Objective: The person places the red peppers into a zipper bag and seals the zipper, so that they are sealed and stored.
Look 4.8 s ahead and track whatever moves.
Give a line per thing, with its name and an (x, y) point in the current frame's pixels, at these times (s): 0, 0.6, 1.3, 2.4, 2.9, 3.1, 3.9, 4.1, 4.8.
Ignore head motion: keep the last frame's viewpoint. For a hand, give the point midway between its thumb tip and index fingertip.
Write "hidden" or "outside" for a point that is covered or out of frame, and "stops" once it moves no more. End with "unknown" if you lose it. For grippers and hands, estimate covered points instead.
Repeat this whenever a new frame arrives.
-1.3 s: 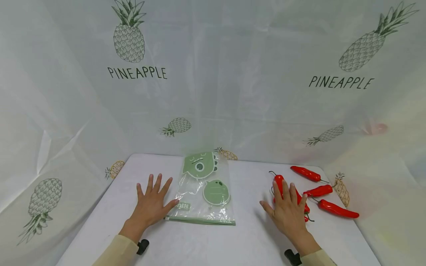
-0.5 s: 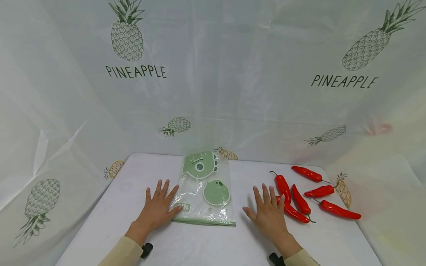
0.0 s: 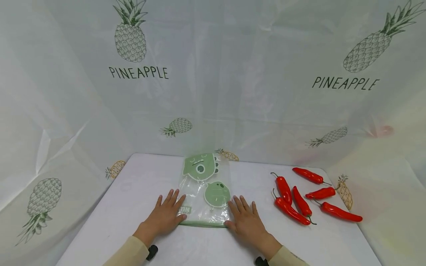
clear zipper bag with green dinosaur print: (204, 191) (200, 196) (195, 207) (194, 212) (190, 212) (191, 211) (187, 211) stops
left hand: (185, 209) (186, 228) (187, 223) (185, 226) (187, 231) (187, 231) (213, 208) (222, 204) (231, 207)
right hand: (229, 216) (232, 214) (232, 210) (230, 209) (229, 203) (230, 202) (268, 192) (279, 194) (286, 202)

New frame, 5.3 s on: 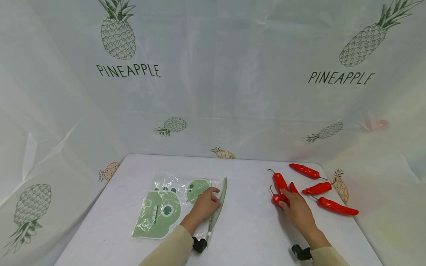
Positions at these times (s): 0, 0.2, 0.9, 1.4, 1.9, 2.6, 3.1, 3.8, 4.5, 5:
clear zipper bag with green dinosaur print: (182, 209) (183, 209) (188, 208) (186, 209) (187, 208) (187, 207) (187, 207) (192, 207) (191, 206) (202, 207)
red pepper: (286, 208) (286, 209) (284, 214) (280, 215) (277, 213) (270, 208) (264, 204) (231, 203) (232, 211) (235, 208)
left hand: (221, 201) (220, 201) (223, 202) (222, 203) (220, 201) (220, 200) (221, 200) (227, 200) (224, 197) (231, 205)
right hand: (285, 202) (284, 203) (282, 205) (282, 208) (280, 207) (274, 200) (267, 197) (232, 193) (231, 202) (234, 202)

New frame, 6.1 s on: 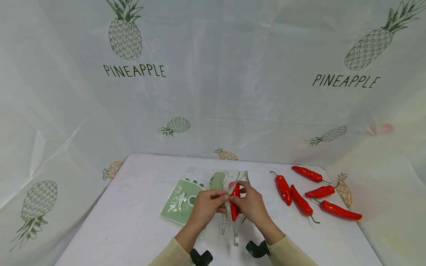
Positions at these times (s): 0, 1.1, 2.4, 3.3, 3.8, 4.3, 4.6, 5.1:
red pepper: (234, 202) (217, 205) (214, 208) stops
right hand: (235, 193) (233, 189) (265, 183) (310, 190) (310, 195) (306, 197) (304, 199) (307, 194)

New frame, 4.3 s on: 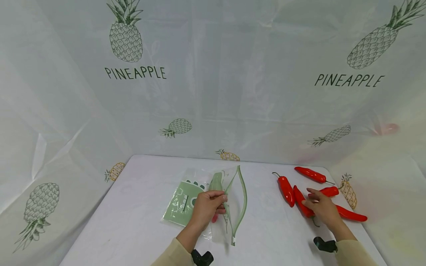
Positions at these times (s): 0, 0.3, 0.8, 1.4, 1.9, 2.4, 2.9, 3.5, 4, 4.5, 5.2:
red pepper: (303, 202) (301, 202) (303, 198) (302, 191) (293, 189) (285, 188) (276, 189) (265, 190) (254, 192) (243, 196) (243, 196)
right hand: (310, 199) (307, 200) (310, 195) (309, 188) (300, 184) (290, 186) (282, 187) (269, 188) (257, 190) (244, 194) (247, 192)

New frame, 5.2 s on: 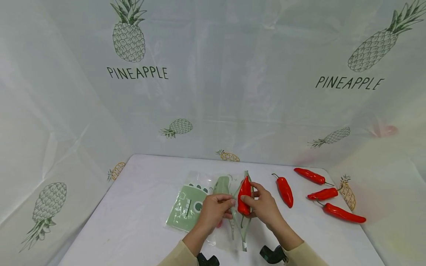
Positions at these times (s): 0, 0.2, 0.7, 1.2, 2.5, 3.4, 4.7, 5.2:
red pepper: (244, 197) (247, 197) (239, 201) (222, 209) stops
red pepper: (285, 191) (285, 191) (285, 191) (285, 191) (285, 191) (285, 191) (281, 190) (274, 187)
right hand: (247, 193) (249, 194) (244, 196) (245, 198) (272, 187) (290, 183) (283, 185) (280, 181)

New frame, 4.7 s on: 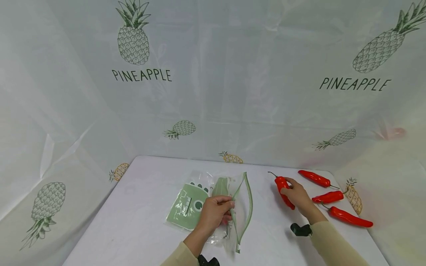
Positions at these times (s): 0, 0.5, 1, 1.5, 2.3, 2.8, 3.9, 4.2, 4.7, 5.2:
red pepper: (285, 192) (278, 189) (274, 191) (271, 193) (264, 197) (257, 207) (246, 204) (244, 206) (240, 207) (236, 209)
right hand: (287, 187) (283, 183) (279, 185) (276, 186) (268, 190) (258, 199) (248, 196) (245, 197) stops

